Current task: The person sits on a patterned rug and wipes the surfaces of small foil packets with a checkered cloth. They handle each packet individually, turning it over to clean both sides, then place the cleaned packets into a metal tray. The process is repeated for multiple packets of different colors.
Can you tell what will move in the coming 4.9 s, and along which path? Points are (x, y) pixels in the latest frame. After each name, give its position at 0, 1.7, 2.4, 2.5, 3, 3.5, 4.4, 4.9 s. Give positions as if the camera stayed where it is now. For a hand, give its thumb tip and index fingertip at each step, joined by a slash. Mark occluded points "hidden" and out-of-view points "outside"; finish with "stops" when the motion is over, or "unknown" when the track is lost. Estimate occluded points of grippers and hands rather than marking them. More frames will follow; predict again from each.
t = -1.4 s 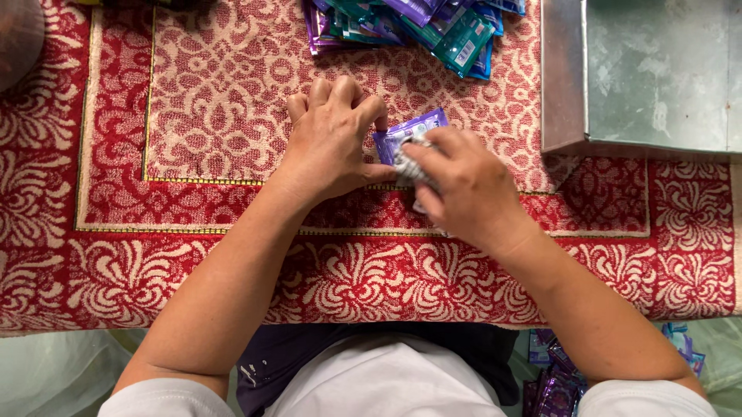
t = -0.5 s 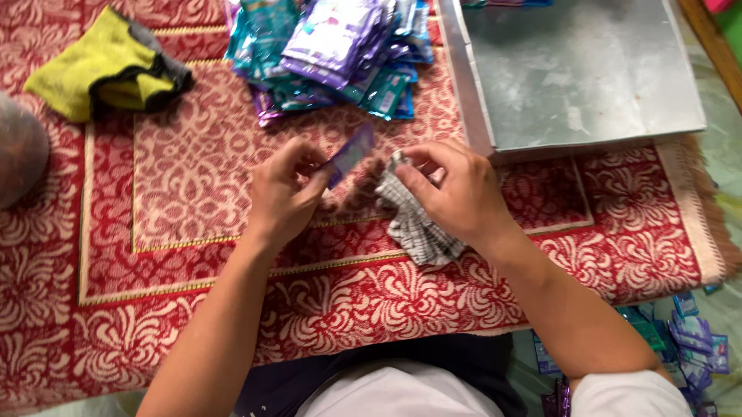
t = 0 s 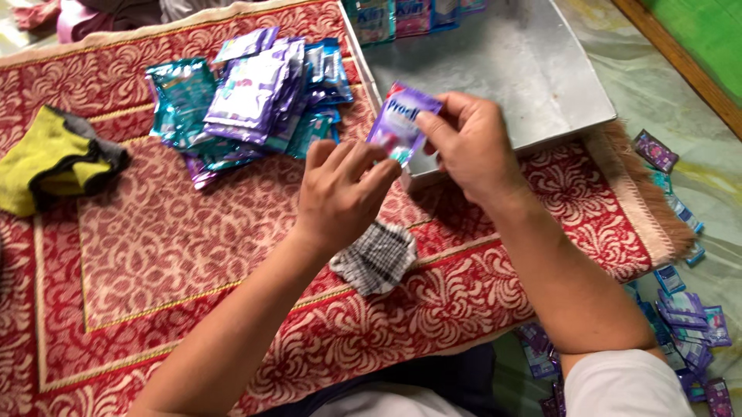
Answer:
lavender Proclin foil packet: (402, 124) (469, 4) stops
teal Klin foil packet: (183, 98) (183, 98) (183, 98) (183, 98) (183, 98) (183, 98) (165, 133) (213, 259)
left hand: (390, 172)/(393, 163) (461, 71)/(466, 30) (258, 185)/(261, 185) (262, 190)/(263, 190) (154, 166)/(159, 178) (177, 159)/(181, 169) (176, 161)/(172, 166) (169, 258)/(173, 253)

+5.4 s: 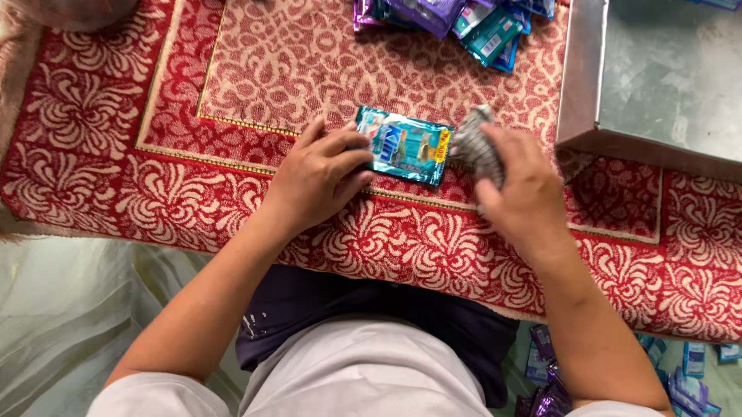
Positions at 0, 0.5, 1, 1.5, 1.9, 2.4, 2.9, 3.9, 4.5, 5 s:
checkered cloth: (479, 146) (498, 124) (431, 112) (436, 111) (444, 108) (429, 173) (423, 165) (450, 114) (444, 140) (430, 173)
teal Klin foil packet: (403, 146) (425, 133) (415, 148) (416, 144) (422, 144) (433, 127) (436, 127) (422, 142) (423, 140) (436, 134)
left hand: (367, 174)/(364, 162) (411, 189)/(397, 148) (406, 236)/(399, 172) (407, 240)/(403, 183) (406, 244)/(406, 185) (406, 243)/(408, 185) (406, 250)/(402, 197) (408, 250)/(412, 190) (407, 252)/(412, 192) (406, 254)/(408, 200)
right hand: (480, 178)/(487, 127) (494, 152)/(507, 94) (425, 146)/(417, 114) (426, 138)/(421, 117) (439, 138)/(431, 115) (446, 179)/(430, 159) (430, 192)/(415, 169) (445, 154)/(442, 122) (444, 169)/(435, 140) (443, 190)/(432, 164)

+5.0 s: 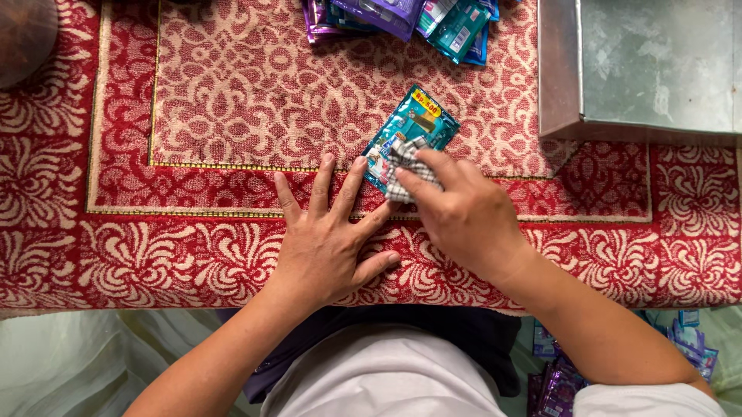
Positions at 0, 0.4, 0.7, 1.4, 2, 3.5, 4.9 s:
checkered cloth: (409, 168) (388, 170) (415, 94) (415, 148) (479, 132) (375, 164) (429, 142)
teal Klin foil packet: (410, 134) (416, 130) (400, 155) (402, 153) (402, 141) (405, 138) (392, 150)
left hand: (398, 260)/(391, 203) (400, 259)/(393, 205) (399, 262)/(397, 203) (402, 266)/(399, 207) (367, 160)/(351, 156) (388, 266)/(374, 204) (392, 265)/(384, 197)
right hand: (426, 187)/(410, 161) (406, 190)/(385, 172) (416, 127)/(405, 106) (424, 170)/(410, 150) (475, 126)/(473, 101) (396, 186)/(383, 161) (441, 171)/(432, 143)

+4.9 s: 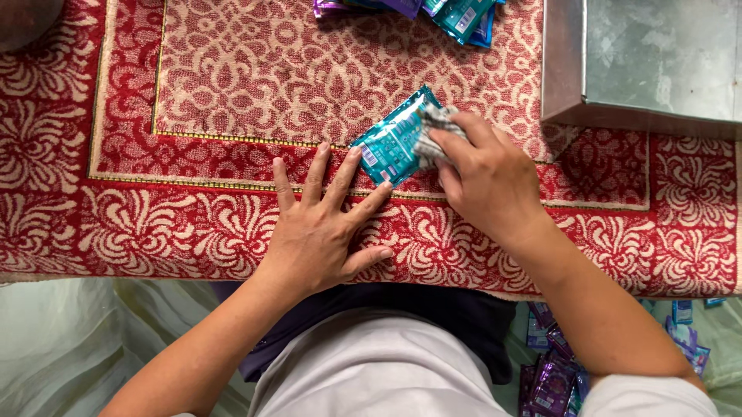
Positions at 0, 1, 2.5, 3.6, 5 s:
checkered cloth: (435, 133) (398, 178) (431, 111) (470, 149) (481, 194)
teal Klin foil packet: (398, 139) (413, 130) (396, 143) (407, 143) outside
left hand: (391, 254)/(387, 186) (390, 254)/(374, 192) (391, 256)/(387, 186) (406, 213)/(390, 155) (612, 6)/outside
right hand: (445, 163)/(437, 135) (406, 190)/(397, 165) (427, 145)/(423, 115) (474, 183)/(492, 137) outside

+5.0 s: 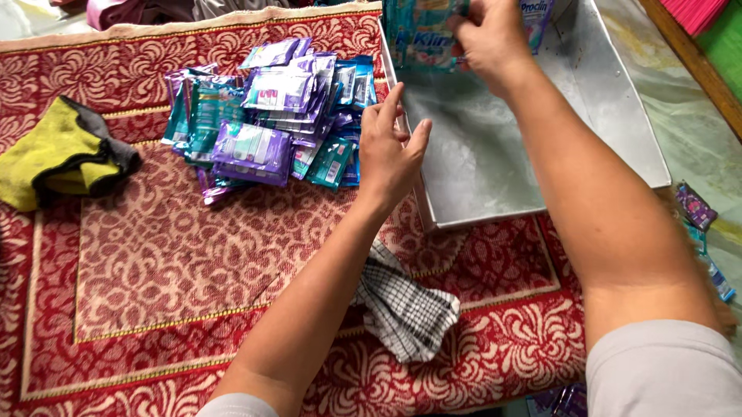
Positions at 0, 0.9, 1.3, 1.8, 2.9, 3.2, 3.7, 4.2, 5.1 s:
checkered cloth: (402, 303) (402, 303) (402, 303) (402, 303) (402, 303) (317, 252) (371, 226) (372, 228) (305, 256)
teal Klin foil packet: (424, 32) (408, 40) (401, 37) (401, 37) (401, 37) (401, 37) hidden hidden hidden
magenta Klin foil packet: hidden hidden hidden hidden (141, 190) (232, 260) (245, 303) (287, 283) (280, 258)
left hand: (427, 123)/(399, 83) (418, 113)/(388, 75) (341, 144)/(341, 140) (212, 185)/(216, 189) (123, 200)/(129, 211) (195, 278)/(192, 290) (211, 311)/(212, 308) (273, 226)/(271, 205) (304, 348)/(280, 297)
right hand: (449, 17)/(446, 20) (425, 13)/(440, 15) (364, 117)/(371, 102) (319, 260)/(328, 236) (280, 231)/(292, 210) (318, 298)/(299, 236) (350, 255)/(352, 212) (350, 252)/(350, 217) (298, 288)/(282, 264)

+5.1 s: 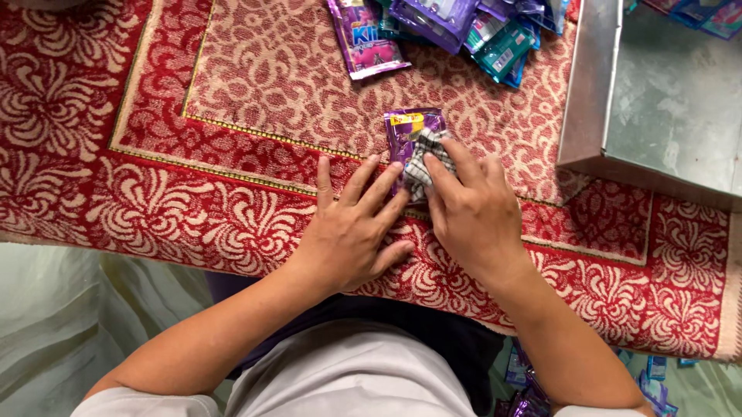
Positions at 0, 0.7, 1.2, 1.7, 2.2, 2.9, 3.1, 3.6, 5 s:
checkered cloth: (425, 160) (415, 137) (419, 132) (417, 145) (443, 140) (469, 144) (426, 152) (416, 149) (458, 124)
magenta Klin foil packet: (414, 148) (418, 153) (410, 149) (413, 154) (422, 128) (431, 144) (432, 139) (453, 139) (431, 146)
left hand: (412, 247)/(404, 187) (413, 245)/(400, 192) (384, 156)/(373, 138) (394, 123)/(365, 117) (401, 133)/(384, 106) (401, 167)/(404, 109) (397, 171)/(403, 107) (390, 177)/(400, 105) (404, 166)/(398, 118)
right hand: (433, 187)/(429, 155) (418, 169)/(410, 141) (414, 167)/(415, 138) (412, 178)/(414, 144) (454, 190)/(437, 138) (481, 169)/(461, 133) (425, 193)/(426, 144) (417, 177)/(410, 137) (464, 157)/(463, 115)

